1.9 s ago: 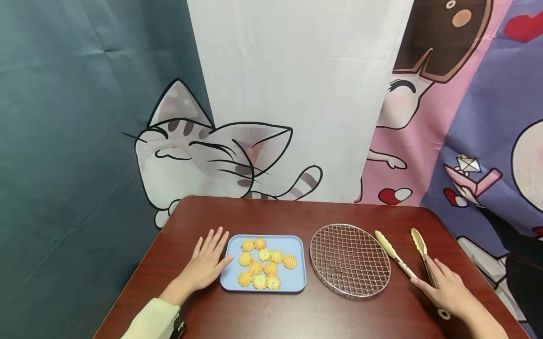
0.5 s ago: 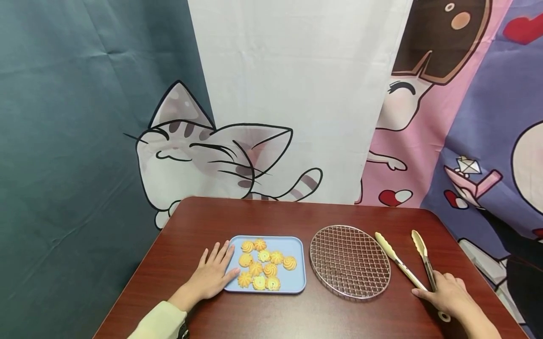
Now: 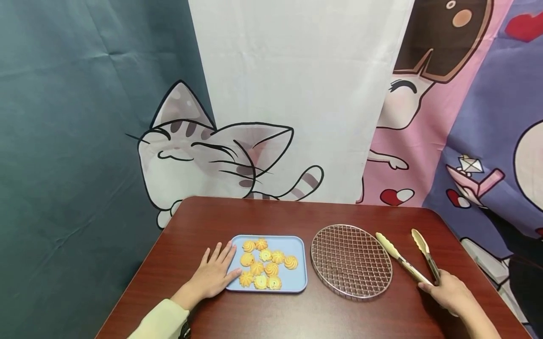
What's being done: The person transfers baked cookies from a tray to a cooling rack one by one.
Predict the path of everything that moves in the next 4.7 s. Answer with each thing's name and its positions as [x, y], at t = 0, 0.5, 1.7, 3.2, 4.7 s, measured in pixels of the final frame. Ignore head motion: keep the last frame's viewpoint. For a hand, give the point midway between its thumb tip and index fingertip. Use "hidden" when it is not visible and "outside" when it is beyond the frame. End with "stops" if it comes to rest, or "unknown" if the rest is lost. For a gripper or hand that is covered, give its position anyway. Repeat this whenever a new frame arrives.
metal tongs with cream tips: [417, 265] [421, 259] [386, 256] [343, 273] [323, 268]
right hand: [429, 286] [432, 270] [398, 267] [356, 280] [334, 273]

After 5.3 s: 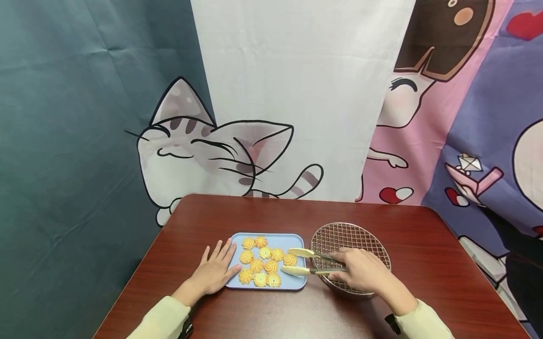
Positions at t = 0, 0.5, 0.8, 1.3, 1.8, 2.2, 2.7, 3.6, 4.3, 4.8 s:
metal tongs with cream tips: [318, 264] [318, 262] [318, 262] [328, 260] [339, 258] [350, 254] [358, 248] [367, 241] stops
golden swirl cookie: [290, 260] [290, 260] [290, 260] [296, 257] [307, 251] [319, 245] [328, 239] [340, 231] stops
right hand: [329, 267] [329, 267] [331, 267] [338, 267] [350, 263] [363, 258] [370, 255] [380, 249] stops

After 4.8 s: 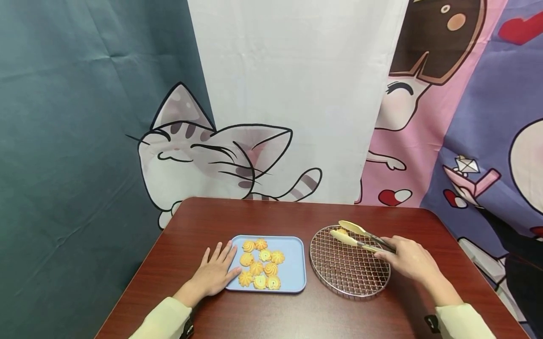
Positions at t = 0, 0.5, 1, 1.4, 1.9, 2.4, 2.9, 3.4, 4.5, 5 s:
metal tongs with cream tips: [367, 241] [358, 241] [349, 244] [341, 248] [333, 254] [322, 256] [315, 258] stops
right hand: [378, 250] [369, 248] [360, 249] [352, 253] [344, 259] [333, 262] [325, 262] stops

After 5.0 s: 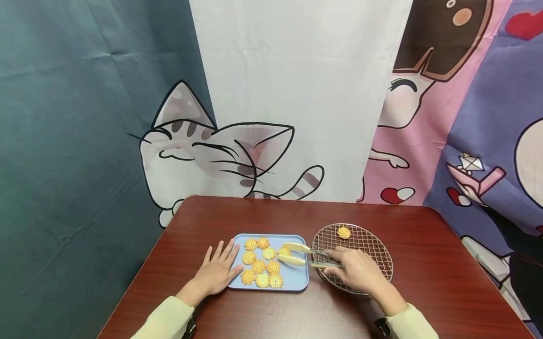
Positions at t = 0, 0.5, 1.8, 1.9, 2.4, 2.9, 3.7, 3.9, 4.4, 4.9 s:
metal tongs with cream tips: [314, 258] [321, 257] [353, 262] [356, 262] [370, 260] [377, 258] [389, 253] stops
yellow star-shaped cookie: [284, 252] [292, 251] [320, 252] [324, 251] [338, 248] [346, 245] [359, 239] stops
right hand: [325, 263] [334, 264] [366, 270] [369, 270] [383, 271] [391, 269] [403, 265] stops

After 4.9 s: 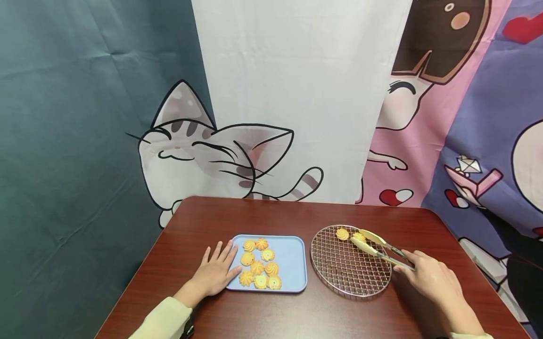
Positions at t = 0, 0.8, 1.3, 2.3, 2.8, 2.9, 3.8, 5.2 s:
metal tongs with cream tips: [387, 252] [385, 250] [375, 251] [345, 251] [331, 252] [328, 252] [310, 256] [298, 255]
right hand: [399, 263] [397, 263] [386, 263] [356, 260] [342, 258] [339, 259] [320, 260] [306, 259]

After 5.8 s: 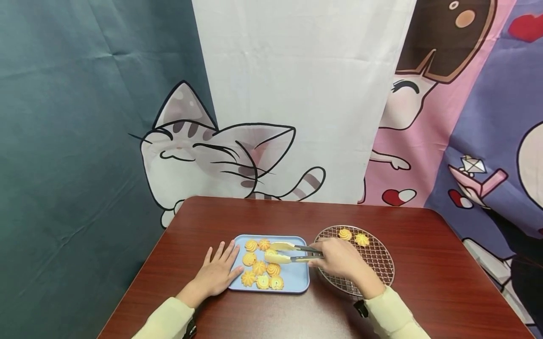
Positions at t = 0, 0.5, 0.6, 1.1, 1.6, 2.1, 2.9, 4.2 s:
metal tongs with cream tips: [300, 253] [300, 252] [300, 252] [303, 253] [305, 254] [313, 254] [329, 257] [355, 254]
pale yellow ring cookie: [271, 252] [275, 251] [276, 251] [276, 251] [276, 251] [283, 250] [298, 248] [323, 242]
right hand: [309, 257] [307, 255] [308, 255] [312, 259] [313, 257] [322, 259] [341, 261] [367, 263]

